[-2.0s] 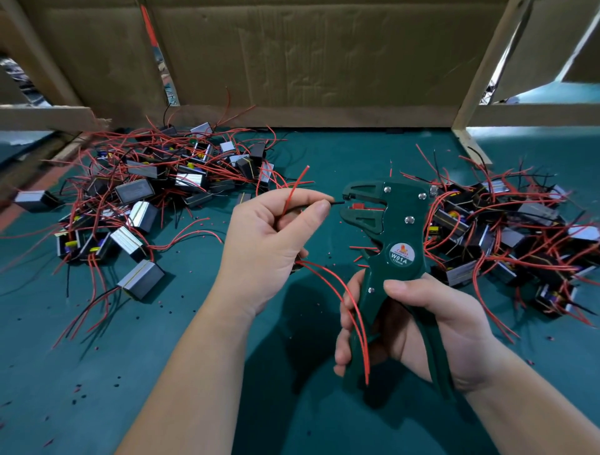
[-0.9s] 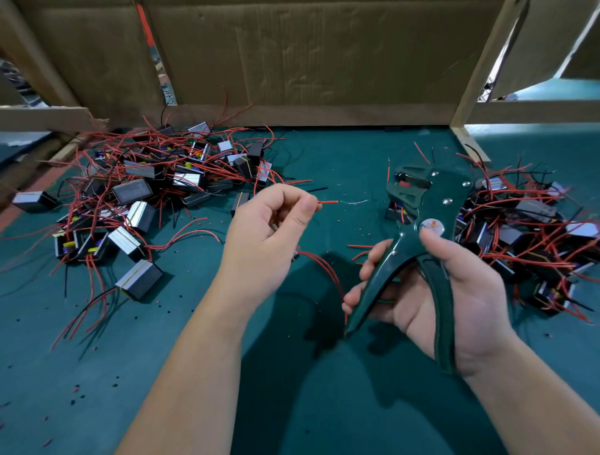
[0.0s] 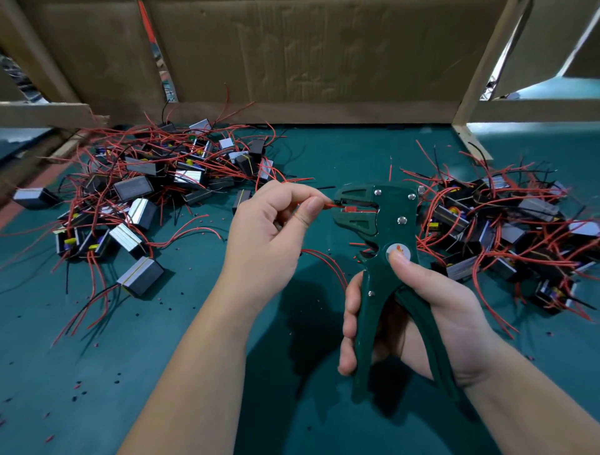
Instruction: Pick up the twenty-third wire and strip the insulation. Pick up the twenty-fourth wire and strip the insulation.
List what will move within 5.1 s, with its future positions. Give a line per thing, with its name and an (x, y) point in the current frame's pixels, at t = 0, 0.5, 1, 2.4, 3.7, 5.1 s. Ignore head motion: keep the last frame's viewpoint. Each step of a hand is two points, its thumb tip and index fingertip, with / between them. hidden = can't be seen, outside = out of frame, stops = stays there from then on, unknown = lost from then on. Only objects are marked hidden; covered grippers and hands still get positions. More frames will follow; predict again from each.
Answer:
green wire stripper: (394, 263) (400, 258) (374, 256) (431, 232) (426, 231) (428, 236)
small black module with red and black wires: (289, 250) (290, 252) (310, 258) (519, 244) stops
small black module with red and black wires: (241, 200) (241, 200) (241, 200) (275, 166) (268, 205) (292, 258)
left hand: (318, 194)/(333, 198) (313, 186)/(335, 202) (302, 196)/(329, 210) (254, 186)/(267, 172) (244, 169)/(267, 166) (328, 216)/(336, 220)
right hand: (386, 260)/(343, 312) (403, 232)/(367, 315) (382, 245)/(317, 286) (416, 246)/(367, 212) (420, 217)/(367, 226) (407, 256)/(352, 226)

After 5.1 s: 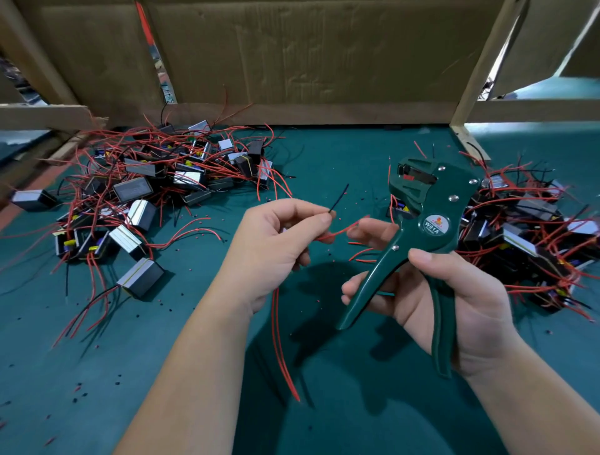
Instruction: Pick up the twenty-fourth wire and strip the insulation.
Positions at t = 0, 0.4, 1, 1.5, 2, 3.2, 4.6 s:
green wire stripper: (427, 235) (418, 241) (404, 248) (404, 249) (394, 265) stops
small black module with red and black wires: (292, 258) (286, 259) (296, 255) (277, 264) (271, 266) (268, 267) (266, 267)
left hand: (328, 216)/(336, 220) (330, 214)/(346, 199) (330, 224)/(336, 226) (343, 216)/(345, 218) (330, 210)/(338, 210) (325, 210)/(332, 207) (329, 225)/(328, 230)
right hand: (406, 256)/(351, 226) (402, 263)/(360, 249) (379, 269)/(345, 257) (384, 290)/(348, 263) (372, 304)/(344, 294) (378, 268)/(357, 303) (381, 281)/(350, 300)

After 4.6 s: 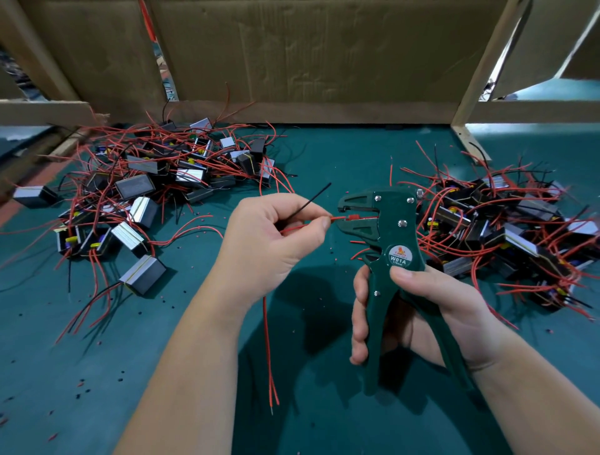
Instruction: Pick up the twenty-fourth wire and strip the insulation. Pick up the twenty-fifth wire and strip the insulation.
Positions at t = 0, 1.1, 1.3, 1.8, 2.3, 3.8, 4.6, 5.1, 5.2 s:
green wire stripper: (396, 263) (407, 246) (378, 259) (478, 217) (418, 242) (413, 245) (414, 241) (422, 236) (422, 235)
small black module with red and black wires: (272, 265) (289, 260) (301, 253) (472, 197) (497, 210) stops
small black module with red and black wires: (143, 274) (143, 274) (143, 274) (143, 274) (143, 274) (335, 214) (350, 222) (349, 264) (345, 265)
left hand: (333, 223)/(332, 228) (301, 199)/(326, 200) (304, 195)/(325, 208) (268, 191)/(274, 185) (225, 237)/(215, 210) (333, 221)/(313, 158) (309, 243)/(342, 203) (352, 240)/(361, 236) (346, 228)/(361, 235)
right hand: (387, 279)/(354, 297) (413, 221)/(363, 266) (384, 251)/(317, 287) (430, 230)/(431, 222) (409, 274)/(355, 212) (407, 276)/(338, 245) (432, 263)/(336, 237) (448, 249)/(349, 227) (444, 251)/(349, 225)

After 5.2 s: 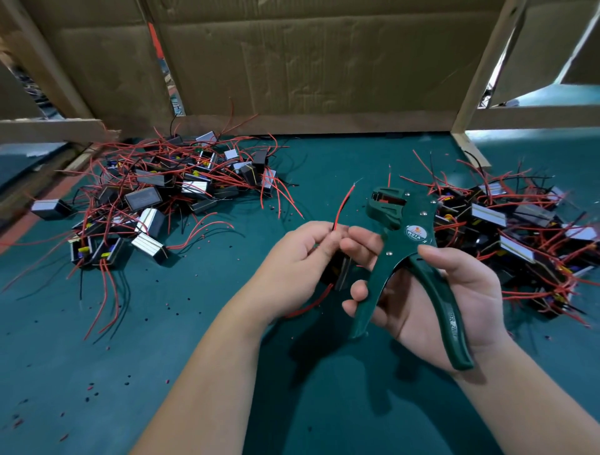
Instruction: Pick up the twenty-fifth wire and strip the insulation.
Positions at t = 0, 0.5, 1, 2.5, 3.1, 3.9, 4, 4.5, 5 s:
green wire stripper: (409, 243) (424, 239) (422, 242) (389, 269) (393, 267) (393, 263) (390, 267) (389, 265) (386, 270)
small black module with red and black wires: (337, 272) (320, 278) (324, 267) (281, 265) hidden hidden hidden (290, 261) hidden
left hand: (341, 236)/(356, 243) (342, 225)/(345, 228) (332, 219)/(335, 222) (332, 214)/(333, 217) (326, 210)/(331, 215) (309, 199)/(312, 219) (308, 197)/(313, 218) (296, 189)/(305, 208) (323, 200)/(318, 227)
right hand: (427, 258)/(342, 234) (419, 262)/(351, 231) (409, 264)/(349, 230) (375, 275)/(346, 300) (390, 260)/(351, 306) (391, 276)/(327, 281) (386, 284)/(327, 290) (388, 285)/(333, 287) (377, 274)/(340, 299)

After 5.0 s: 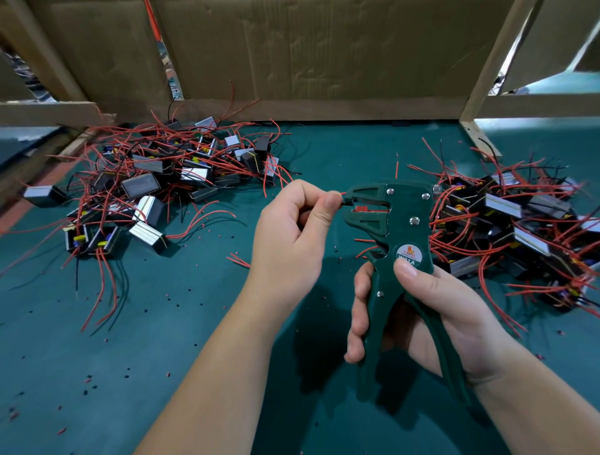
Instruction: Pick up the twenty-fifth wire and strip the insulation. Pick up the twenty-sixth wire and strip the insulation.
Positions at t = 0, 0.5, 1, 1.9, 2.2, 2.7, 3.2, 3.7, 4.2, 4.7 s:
green wire stripper: (403, 263) (405, 264) (402, 264) (404, 254) (364, 273) (540, 210) (520, 216) (423, 233) (406, 230) (388, 248)
small black module with red and black wires: hidden hidden hidden hidden (326, 252) (516, 172) (514, 184) (513, 196) stops
small black module with red and black wires: (148, 236) (148, 236) (148, 236) (148, 236) (148, 236) (148, 236) (192, 221) (310, 217) (318, 249) (291, 250)
left hand: (334, 188)/(328, 217) (335, 193)/(327, 220) (334, 194)/(331, 217) (311, 181)/(316, 201) (284, 168)/(315, 201) (210, 194)/(214, 189) (210, 220)/(202, 212) (307, 188)/(301, 207) (330, 194)/(336, 214) (326, 202)/(334, 204)
right hand: (395, 267)/(352, 292) (401, 257)/(358, 298) (404, 270)/(357, 298) (399, 246)/(357, 278) (347, 296)/(303, 280) (482, 214)/(469, 198) (462, 232)/(467, 160) (422, 240)/(375, 248) (414, 221)/(356, 226) (406, 231)/(331, 260)

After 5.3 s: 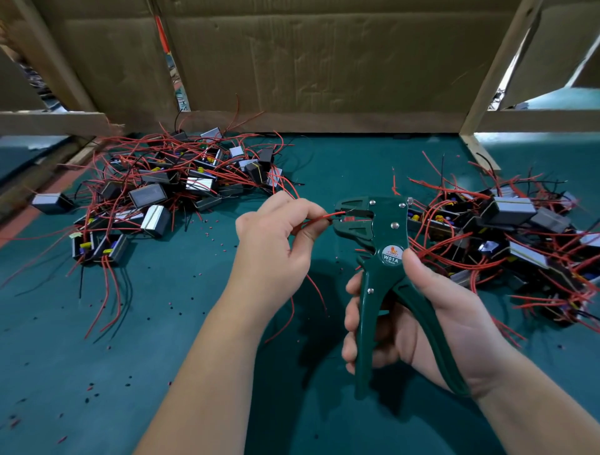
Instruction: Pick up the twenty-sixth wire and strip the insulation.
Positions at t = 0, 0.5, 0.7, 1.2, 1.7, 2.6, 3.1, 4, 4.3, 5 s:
green wire stripper: (388, 265) (392, 264) (399, 263) (400, 258) (387, 269) (368, 271) (497, 216) (498, 223) (459, 233) (444, 238)
small black module with red and black wires: hidden hidden hidden hidden hidden (311, 263) (446, 158) (551, 228) stops
small black module with red and black wires: (156, 220) (156, 220) (156, 220) (156, 220) (156, 220) (156, 220) (156, 223) (157, 227) (226, 188) (304, 231)
left hand: (325, 217)/(334, 224) (324, 213)/(330, 221) (325, 211)/(321, 229) (320, 220)/(331, 218) (319, 217)/(332, 215) (273, 183)/(316, 196) (198, 200)/(196, 187) (190, 222)/(176, 208) (235, 178)/(213, 191) (279, 200)/(292, 181)
right hand: (404, 256)/(342, 293) (394, 238)/(353, 298) (414, 237)/(364, 297) (399, 261)/(357, 283) (365, 291)/(345, 296) (366, 276)/(323, 295) (439, 242)/(441, 219) (444, 251)/(442, 222) (431, 267)/(423, 237) (423, 272)/(383, 236)

